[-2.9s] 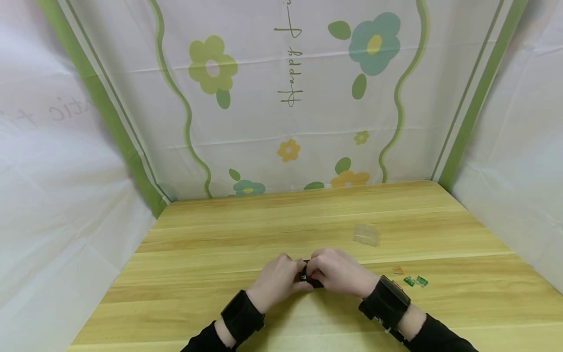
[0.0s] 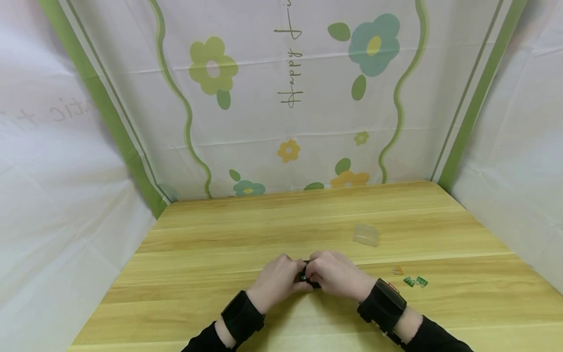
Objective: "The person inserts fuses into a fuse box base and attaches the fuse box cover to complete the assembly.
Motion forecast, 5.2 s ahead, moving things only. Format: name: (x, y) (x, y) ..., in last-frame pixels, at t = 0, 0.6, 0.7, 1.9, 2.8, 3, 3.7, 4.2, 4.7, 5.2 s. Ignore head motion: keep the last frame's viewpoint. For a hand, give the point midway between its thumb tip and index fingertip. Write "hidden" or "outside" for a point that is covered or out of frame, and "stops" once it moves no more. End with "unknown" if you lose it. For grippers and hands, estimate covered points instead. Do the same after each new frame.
right hand: (310, 281) (312, 282) (311, 282) (310, 280) (310, 284) (310, 283) (331, 273) (353, 267) (383, 261) (394, 265)

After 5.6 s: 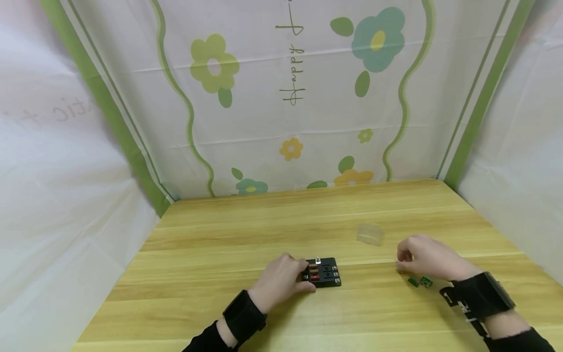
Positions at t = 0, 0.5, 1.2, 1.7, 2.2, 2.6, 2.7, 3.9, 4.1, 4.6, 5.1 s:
orange blade fuse: hidden hidden hidden (399, 269) (398, 264) (395, 257) (395, 255) (389, 249) (389, 251) (384, 253) (378, 253)
right hand: (401, 269) (402, 273) (403, 275) (402, 274) (402, 270) (401, 260) (401, 259) (391, 252) (390, 253) (386, 254) (381, 257)

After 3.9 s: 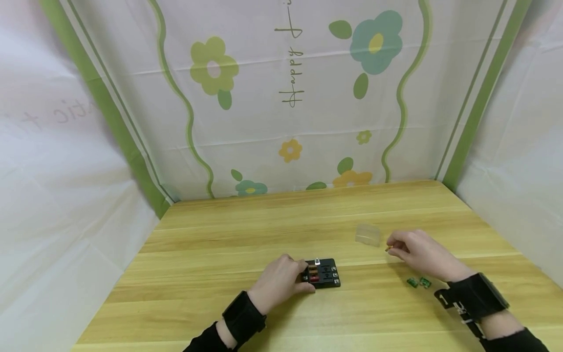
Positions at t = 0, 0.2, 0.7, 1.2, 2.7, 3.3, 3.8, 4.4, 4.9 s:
orange blade fuse: (388, 249) (387, 251) (383, 253) (377, 254) (352, 255) (335, 258) (324, 262) hidden hidden
right hand: (390, 252) (389, 254) (385, 255) (380, 258) (353, 258) (336, 260) (325, 265) stops

